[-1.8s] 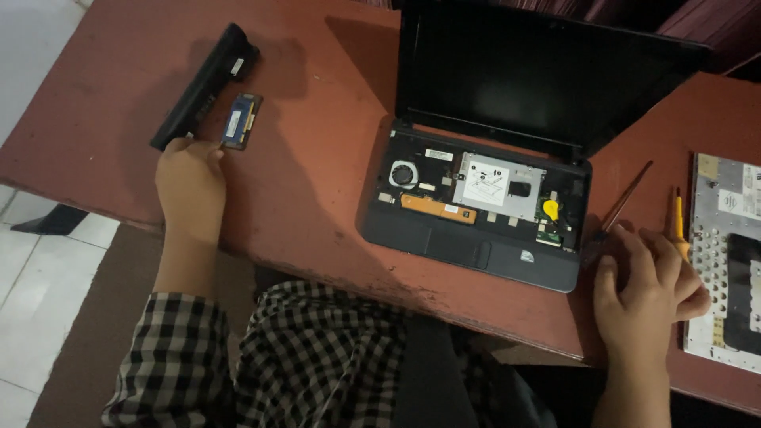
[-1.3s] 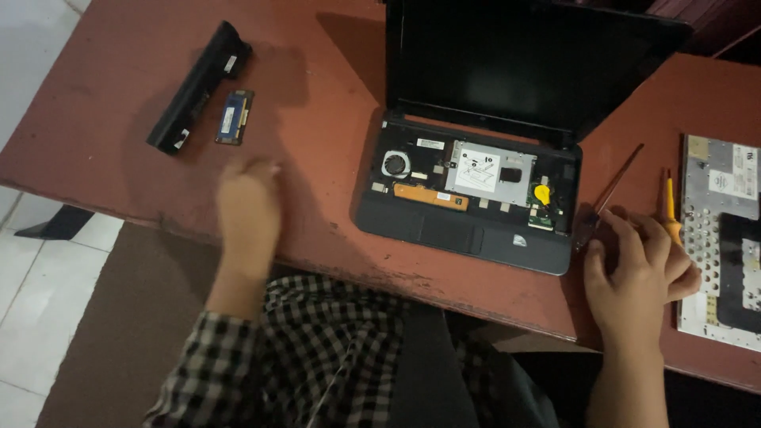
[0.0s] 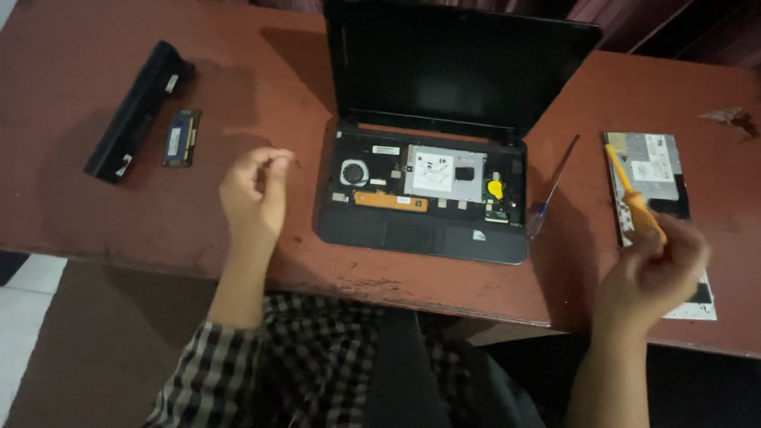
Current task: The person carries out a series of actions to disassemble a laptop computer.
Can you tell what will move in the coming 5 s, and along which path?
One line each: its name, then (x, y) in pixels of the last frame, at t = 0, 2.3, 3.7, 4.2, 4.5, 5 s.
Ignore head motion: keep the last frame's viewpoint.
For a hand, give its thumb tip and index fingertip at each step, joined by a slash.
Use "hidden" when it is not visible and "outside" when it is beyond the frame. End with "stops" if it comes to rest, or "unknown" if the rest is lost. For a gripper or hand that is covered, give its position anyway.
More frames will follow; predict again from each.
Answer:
yellow screwdriver with red cap: (636, 204) (685, 228) (598, 188) (648, 198) stops
bunch of small black screws: (296, 163) (349, 176) stops
small black screw: hidden (562, 198) hidden (536, 206) (529, 199) (524, 197)
left hand: (282, 160)/(291, 156) (488, 254)/(500, 200) (499, 281)/(513, 224) (524, 211)/(529, 179) (524, 205)/(529, 202) (523, 203)/(526, 202)
right hand: (661, 232)/(661, 224) (738, 228)/(713, 234) (614, 174)/(635, 164) (707, 168)/(675, 184) (703, 171)/(676, 182) (703, 176)/(691, 180)

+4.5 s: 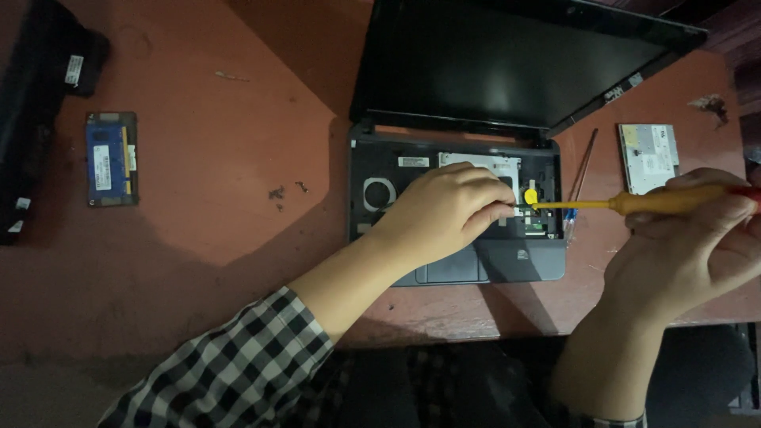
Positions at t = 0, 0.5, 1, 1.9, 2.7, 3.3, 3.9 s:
yellow screwdriver with red cap: (642, 203) (643, 210) (628, 219) (630, 173) (614, 164) (605, 155) (615, 163)
small black screw: (515, 206) (511, 205) (498, 199) hidden hidden hidden hidden
left hand: (508, 212)/(511, 204) (508, 211)/(509, 206) (496, 205)/(496, 197) (489, 231)/(490, 178) (490, 233)/(491, 182) stops
right hand: (741, 201)/(686, 194) (748, 213)/(710, 198) (690, 239)/(707, 216) (667, 163)/(680, 145) (661, 162)/(659, 129) (650, 140)/(649, 114) (637, 134)/(648, 138)

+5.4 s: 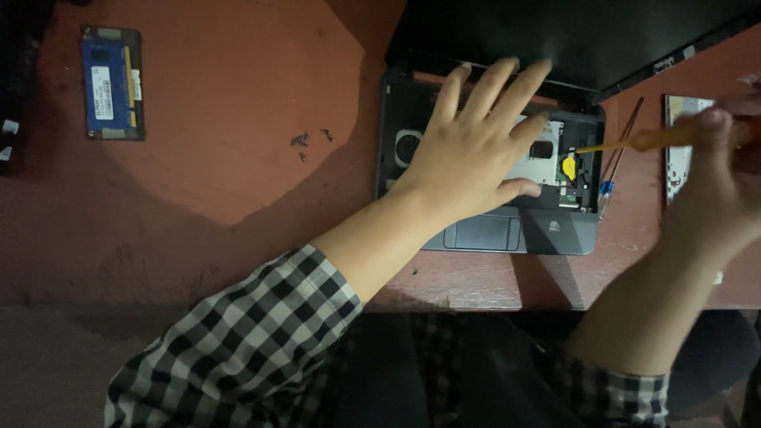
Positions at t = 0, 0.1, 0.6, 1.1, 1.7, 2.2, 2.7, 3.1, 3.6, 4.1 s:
yellow screwdriver with red cap: (660, 139) (660, 144) (656, 131) (672, 129) (687, 136) (733, 167) (692, 131) (667, 110) (695, 106) (647, 229)
left hand: (536, 189)/(534, 120) (532, 194)/(525, 127) (533, 200)/(523, 131) (532, 193)/(521, 131) (532, 190)/(523, 136) (440, 266)/(419, 136) (429, 240)/(397, 128) (310, 141)/(311, 103) (261, 102)/(263, 98) (564, 276)/(546, 266)
right hand: (726, 111)/(715, 97) (722, 111)/(717, 105) (717, 110)/(695, 93) (706, 110)/(729, 102) (700, 118)/(708, 108) (756, 170)/(734, 141) (701, 102)/(743, 85) (700, 91)/(732, 74) (735, 121)/(727, 136) (751, 249)/outside

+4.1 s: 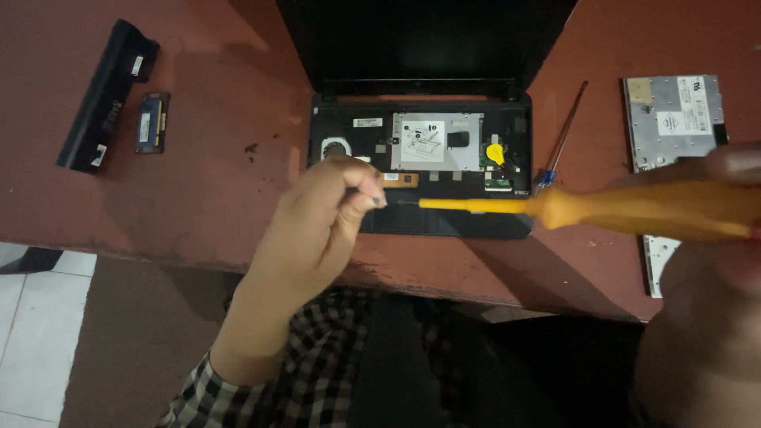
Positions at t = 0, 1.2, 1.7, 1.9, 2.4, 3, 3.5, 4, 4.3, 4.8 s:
yellow screwdriver with red cap: (583, 209) (566, 211) (539, 227) (561, 191) (601, 124) (575, 125) (571, 126) (571, 128) (563, 128) (559, 126)
small black screw: (385, 202) (391, 211) (402, 213) (418, 187) hidden hidden hidden hidden hidden hidden
left hand: (364, 191)/(377, 198) (378, 207)/(388, 207) (389, 210)/(397, 209) (387, 195)/(402, 161) (466, 254)/(456, 202) stops
right hand: (698, 216)/(698, 164) (690, 227)/(710, 228) (597, 275)/(610, 265) (648, 231)/(655, 204) (635, 97)/(636, 80) (599, 100)/(605, 77) (591, 103)/(599, 80) (582, 115)/(595, 89) (604, 108)/(570, 75) (605, 96)/(568, 67)

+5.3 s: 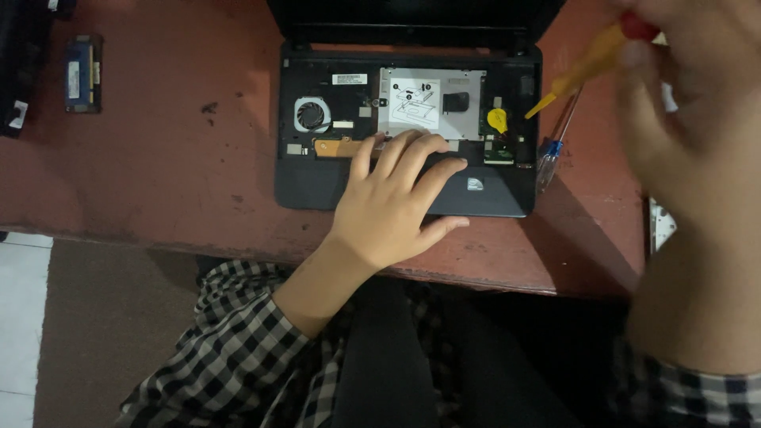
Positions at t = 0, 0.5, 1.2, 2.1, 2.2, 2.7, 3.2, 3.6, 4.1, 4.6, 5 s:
yellow screwdriver with red cap: (585, 69) (587, 72) (579, 82) (593, 78) (593, 75) (576, 91) (576, 73) (576, 68) (578, 66) (575, 80) (590, 77)
left hand: (466, 220)/(457, 162) (466, 220)/(457, 162) (466, 220)/(457, 162) (467, 220)/(457, 162) (468, 220)/(458, 161) (322, 298)/(319, 274) (273, 299)/(239, 295) (225, 320)/(231, 307) (227, 268)/(212, 272) (282, 310)/(279, 299) (365, 233)/(325, 138)
right hand: (644, 35)/(615, 18) (644, 33)/(600, 28) (595, 44)/(608, 34) (665, 38)/(618, 24) (635, 38)/(612, 13) (581, 73)/(591, 44) (604, 52)/(589, 34) (615, 50)/(603, 15) (605, 47)/(607, 8) (547, 77)/(589, 49) (604, 57)/(602, 33)

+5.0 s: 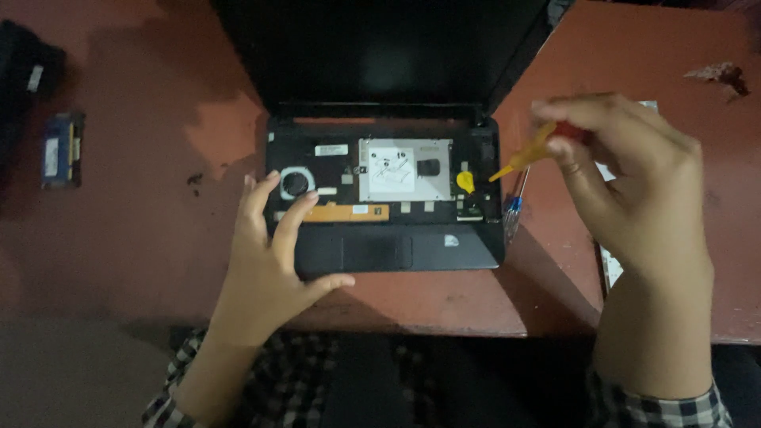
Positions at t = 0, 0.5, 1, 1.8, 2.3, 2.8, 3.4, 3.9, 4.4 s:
yellow screwdriver with red cap: (535, 150) (529, 145) (524, 151) (522, 162) (523, 157) (514, 160) (546, 151) (608, 159) (581, 279)
left hand: (352, 283)/(310, 197) (353, 279)/(313, 195) (356, 270)/(316, 189) (355, 269)/(310, 192) (357, 271)/(313, 193) (359, 272)/(315, 194) (240, 184)/(221, 147) (212, 154)/(218, 157) (357, 274)/(367, 288)
right hand: (544, 136)/(540, 117) (537, 141)/(528, 117) (550, 138)/(534, 113) (524, 154)/(533, 130) (530, 129)/(547, 121) (509, 156)/(535, 134) (557, 133)/(593, 112) (567, 148)/(631, 144) (639, 255)/(644, 274)

